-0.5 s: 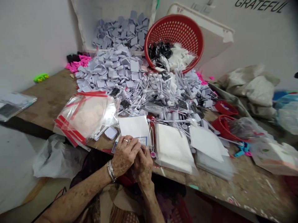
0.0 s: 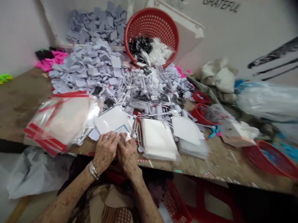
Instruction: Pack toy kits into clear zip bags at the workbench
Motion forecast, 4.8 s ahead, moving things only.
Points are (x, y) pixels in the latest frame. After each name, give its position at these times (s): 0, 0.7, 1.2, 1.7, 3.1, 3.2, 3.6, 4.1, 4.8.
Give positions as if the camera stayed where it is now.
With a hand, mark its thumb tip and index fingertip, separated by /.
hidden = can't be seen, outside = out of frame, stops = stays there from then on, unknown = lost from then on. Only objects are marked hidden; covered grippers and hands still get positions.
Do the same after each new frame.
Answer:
clear zip bag with white sheet and card: (115, 125) (114, 127) (115, 126) (115, 126) (117, 127) (117, 128) (118, 125) (118, 125) (119, 130)
translucent mesh sheet: (187, 130) (187, 130) (187, 130) (211, 131) (133, 159) (132, 159) (130, 154) stops
left hand: (115, 143)/(121, 136) (118, 140)/(120, 136) (117, 140)/(119, 135) (116, 139)/(120, 136) (113, 142)/(117, 134) (112, 143)/(112, 134) (109, 141)/(108, 138) (110, 143)/(110, 146) (112, 123)/(112, 115)
right hand: (118, 145)/(114, 137) (204, 144)/(208, 146) (207, 143)/(210, 149) (246, 150)/(258, 148) (149, 156)/(151, 154) (147, 157)/(150, 154) (146, 156)/(150, 154) (146, 156)/(151, 153) (143, 153)/(148, 150)

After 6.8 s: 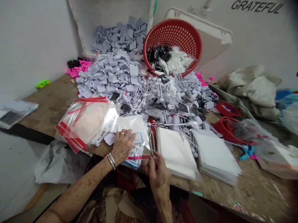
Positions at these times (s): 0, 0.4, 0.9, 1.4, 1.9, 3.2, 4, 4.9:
clear zip bag with white sheet and card: (135, 136) (132, 128) (134, 132) (133, 131) (132, 131) (136, 134) (136, 136) (139, 136)
small pale lavender square tray: hidden hidden hidden hidden (146, 144) (142, 130) (136, 124) hidden
left hand: (134, 144)/(135, 135) (131, 138)/(134, 137) (133, 142)/(136, 140) (134, 142)/(138, 138) (136, 139)/(139, 140) (134, 134)/(132, 121) (134, 128)/(131, 119) (132, 124)/(136, 118)
right hand: (150, 156)/(149, 152) (144, 152)/(138, 140) (132, 103)/(128, 101) (127, 89)/(125, 89) (148, 145)/(153, 139) (145, 137)/(144, 136) (139, 138)/(138, 127) (143, 111)/(138, 103)

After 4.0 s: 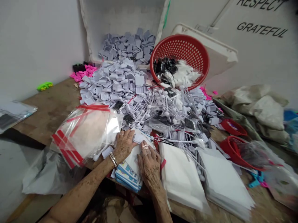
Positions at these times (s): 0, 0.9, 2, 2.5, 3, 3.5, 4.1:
small pale lavender square tray: hidden hidden (138, 111) (153, 154) (135, 177) (128, 175) (130, 180)
right hand: (141, 154)/(141, 142) (149, 127)/(144, 118) (138, 117)/(137, 101) (150, 168)/(153, 153) (137, 187)/(136, 171) (129, 186)/(127, 171) (132, 193)/(130, 176)

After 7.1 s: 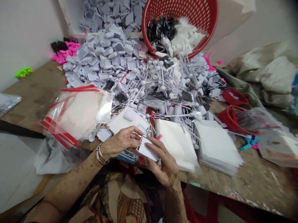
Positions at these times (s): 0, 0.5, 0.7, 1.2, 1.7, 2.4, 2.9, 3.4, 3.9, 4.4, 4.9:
clear zip bag with white sheet and card: (131, 124) (131, 124) (131, 126) (131, 126) (130, 125) (134, 128) (135, 130) (133, 130) (131, 126) (131, 126) (134, 129)
small pale lavender square tray: (149, 149) (148, 151) (157, 159) (163, 159) (146, 141) (143, 127) (142, 128) (142, 126) stops
left hand: (145, 143)/(143, 136) (147, 147)/(143, 140) (146, 146)/(148, 141) (144, 137)/(145, 134) (147, 135)/(147, 135) (133, 118)/(137, 113) (136, 130)/(138, 114) (133, 125)/(139, 113) (146, 136)/(139, 128) (144, 133)/(145, 132) (131, 122)/(131, 112)
right hand: (150, 156)/(146, 145) (147, 157)/(145, 145) (153, 163)/(154, 151) (159, 162)/(160, 151) (138, 140)/(156, 128) (137, 129)/(154, 117) (139, 135)/(150, 123) (143, 135)/(152, 124) (142, 135)/(152, 123) unknown

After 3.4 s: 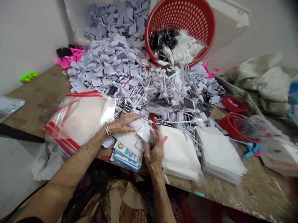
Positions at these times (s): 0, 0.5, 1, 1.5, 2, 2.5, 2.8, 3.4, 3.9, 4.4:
small pale lavender square tray: (145, 133) (146, 132) (145, 131) (144, 131) (141, 127) stops
white plastic tweezers: hidden hidden hidden hidden hidden hidden (133, 111) (138, 105) (181, 151) (185, 159)
left hand: (136, 131)/(142, 119) (149, 143)/(142, 134) (148, 140)/(148, 139) (134, 128)/(134, 118) (136, 133)/(136, 116) (137, 132)/(138, 117) (140, 138)/(140, 128) (138, 139)/(141, 127) (158, 155)/(160, 142) (155, 144)/(154, 144)

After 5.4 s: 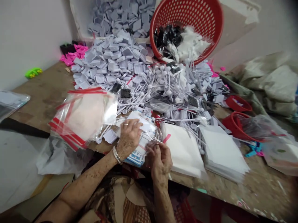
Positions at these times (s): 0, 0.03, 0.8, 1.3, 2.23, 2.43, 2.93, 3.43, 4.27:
white plastic tweezers: (150, 136) (148, 136) (142, 131) hidden hidden hidden hidden hidden hidden
thin black stick: hidden hidden hidden hidden hidden (160, 99) (180, 145) (161, 144) (145, 135)
left hand: (141, 129)/(143, 125) (137, 128)/(139, 122) (132, 128)/(133, 120) (144, 135)/(147, 126) (144, 135)/(147, 125) (143, 135)/(146, 125) (160, 153)/(163, 139) (155, 141)/(154, 143) (140, 131)/(137, 120)
right hand: (156, 145)/(156, 142) (157, 145)/(157, 142) (150, 143)/(148, 143) (169, 112)/(159, 108) unknown

